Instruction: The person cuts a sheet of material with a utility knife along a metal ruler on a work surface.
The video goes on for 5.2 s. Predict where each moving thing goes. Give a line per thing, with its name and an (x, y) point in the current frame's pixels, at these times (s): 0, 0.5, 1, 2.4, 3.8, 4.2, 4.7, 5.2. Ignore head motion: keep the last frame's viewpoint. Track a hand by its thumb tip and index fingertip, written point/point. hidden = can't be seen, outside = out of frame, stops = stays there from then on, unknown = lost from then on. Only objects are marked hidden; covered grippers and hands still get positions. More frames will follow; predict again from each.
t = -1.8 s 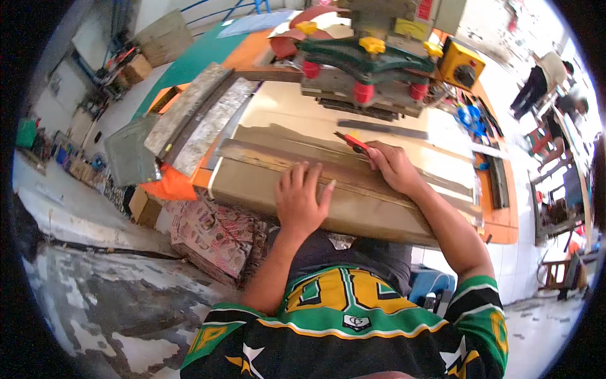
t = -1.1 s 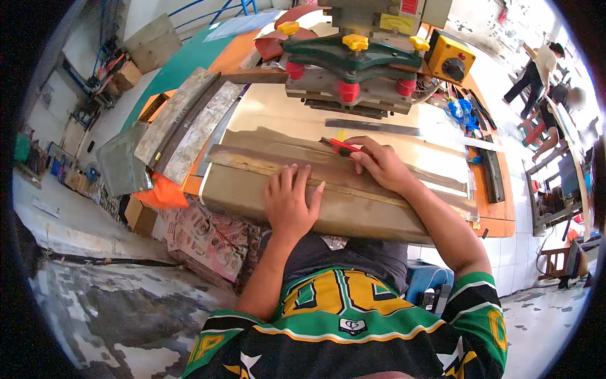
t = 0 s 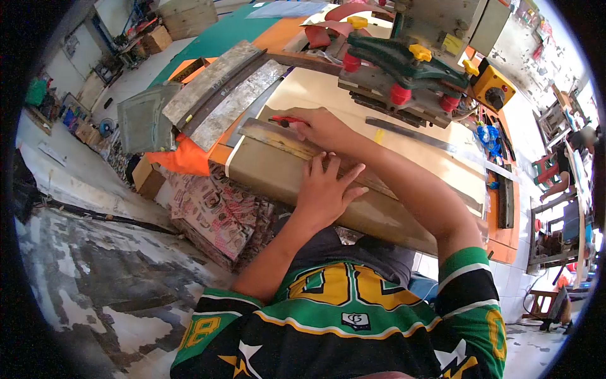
red utility knife: (289, 121) (269, 114) (269, 114) (395, 159) (427, 167) (316, 119) (291, 98) (303, 98)
left hand: (363, 190)/(361, 167) (363, 190)/(354, 170) (365, 191)/(355, 170) (363, 191)/(365, 164) (360, 187)/(364, 167) (358, 185)/(352, 160) stops
right hand: (293, 126)/(280, 116) (275, 118)/(266, 113) (275, 115)/(264, 113) (403, 165)/(387, 155) (433, 180)/(429, 164) (324, 133)/(331, 121) (298, 117)/(305, 107) (302, 119)/(306, 110)

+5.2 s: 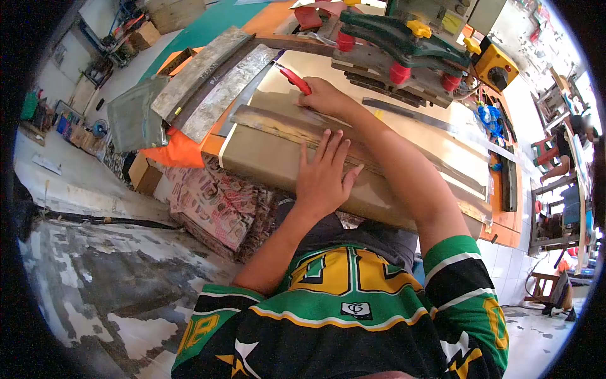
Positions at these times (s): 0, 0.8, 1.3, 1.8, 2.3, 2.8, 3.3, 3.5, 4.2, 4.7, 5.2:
red utility knife: (295, 81) (301, 77) (307, 90) (350, 116) (473, 170) (500, 198) stops
long rusty metal ruler: (360, 156) (359, 160) (359, 162) (371, 166) (365, 164) (375, 168) (374, 169) (375, 169) (367, 167) (362, 166) (363, 160)
left hand: (357, 170)/(346, 140) (357, 171)/(345, 144) (356, 169)/(345, 143) (360, 171)/(350, 145) (359, 170)/(356, 142) (359, 168)/(358, 145) (360, 170)/(358, 146) (359, 170)/(357, 146) (362, 167)/(346, 128) (313, 154)/(300, 138) (285, 158)/(272, 137)
right hand: (295, 103)/(300, 94) (294, 100)/(301, 93) (309, 110)/(316, 98) (368, 131)/(370, 114) (470, 181)/(479, 177) (497, 209)/(504, 207) (491, 206)/(496, 212) (490, 205)/(497, 213) (488, 206)/(496, 211) stops

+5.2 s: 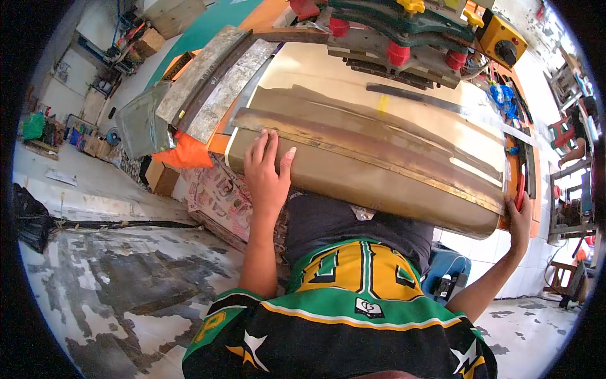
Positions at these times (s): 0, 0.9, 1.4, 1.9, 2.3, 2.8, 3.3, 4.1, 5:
left hand: (289, 152)/(275, 131) (287, 148)/(277, 126) (290, 147)/(279, 125) (288, 146)/(277, 126) (288, 145)/(283, 124) (288, 147)/(286, 128) (289, 146)/(286, 128) (285, 145)/(286, 127) (460, 221)/(467, 188)

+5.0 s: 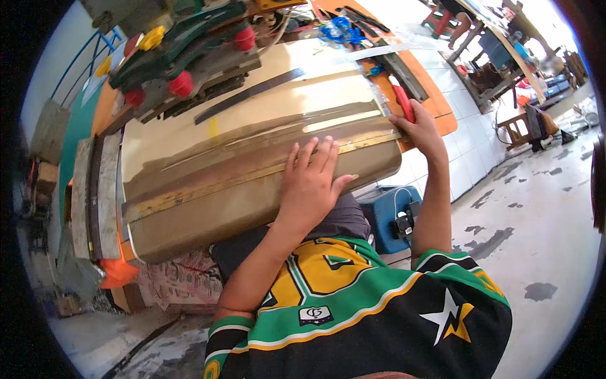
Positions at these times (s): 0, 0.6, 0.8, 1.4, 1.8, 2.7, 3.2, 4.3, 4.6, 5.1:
red utility knife: (403, 101) (267, 138) (237, 149) (239, 148) (292, 132) (410, 105) (368, 92) (270, 138) (324, 123) (403, 106)
left hand: (350, 179)/(336, 144) (351, 182)/(333, 146) (351, 181)/(333, 145) (353, 180)/(334, 144) (353, 180)/(333, 144) (354, 179)/(335, 143) (349, 185)/(333, 148) (311, 191)/(280, 160) stops
right hand: (392, 116)/(403, 113) (281, 144)/(255, 127) (249, 151)/(226, 146) (253, 146)/(230, 148) (306, 131)/(282, 132) (423, 101)/(405, 107) (382, 100)/(360, 78) (287, 136)/(264, 135) (342, 120)/(318, 121) (415, 105)/(400, 100)

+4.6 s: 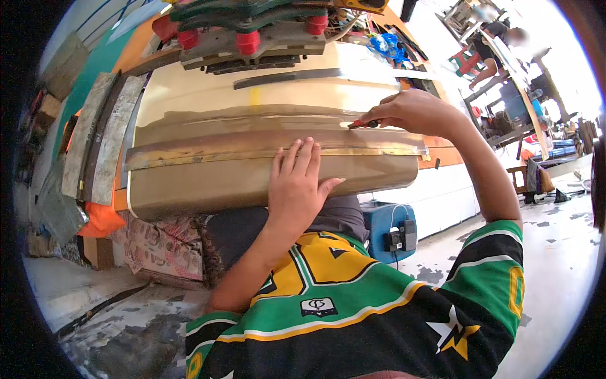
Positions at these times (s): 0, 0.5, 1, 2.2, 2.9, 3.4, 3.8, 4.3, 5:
red utility knife: (366, 123) (431, 129) (426, 104) (394, 115) (404, 101) (401, 71) (411, 78) (383, 112) (364, 115)
thin brown strip of material: (260, 123) (260, 123) (260, 123) (273, 112) (279, 110) (277, 110) (266, 112) (250, 116) (250, 116)
left hand: (337, 181)/(317, 145) (337, 181)/(318, 144) (338, 181)/(320, 144) (391, 187)/(389, 150) (391, 188)/(389, 150) (387, 189)/(388, 149) (386, 190)/(386, 148) (344, 183)/(344, 155) (179, 161)/(163, 140)
right hand: (383, 125)/(361, 119) (442, 131)/(430, 123) (427, 116)/(427, 104) (402, 124)/(409, 122) (400, 111)/(404, 111) (398, 84)/(402, 82) (400, 86)/(399, 78) (377, 118)/(378, 115) (368, 119)/(365, 112)

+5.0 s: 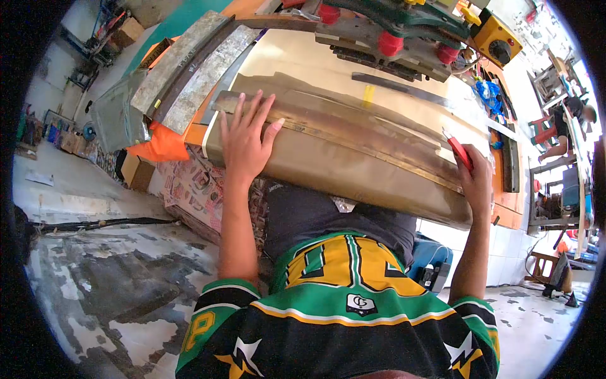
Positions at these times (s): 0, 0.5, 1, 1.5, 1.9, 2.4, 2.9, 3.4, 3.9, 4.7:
red utility knife: (459, 152) (365, 94) (358, 86) (373, 90) (374, 87) (376, 93) (376, 100) (376, 95) (376, 92) (361, 94)
long rusty metal ruler: (349, 135) (343, 139) (351, 146) (355, 146) stops
thin brown strip of material: (363, 110) (363, 110) (367, 112) (379, 116) (378, 112) (377, 113) (374, 113) (373, 110) (370, 108) (364, 112)
left hand: (280, 122)/(270, 96) (279, 122)/(266, 105) (276, 121)/(265, 111) stops
right hand: (462, 157)/(461, 150) (376, 106)/(375, 96) (372, 96)/(370, 86) (375, 102)/(377, 95) (376, 100)/(378, 98) (377, 103)/(384, 104) (380, 110)/(382, 104) (379, 107)/(380, 101) (378, 108)/(379, 98) (362, 107)/(363, 106)

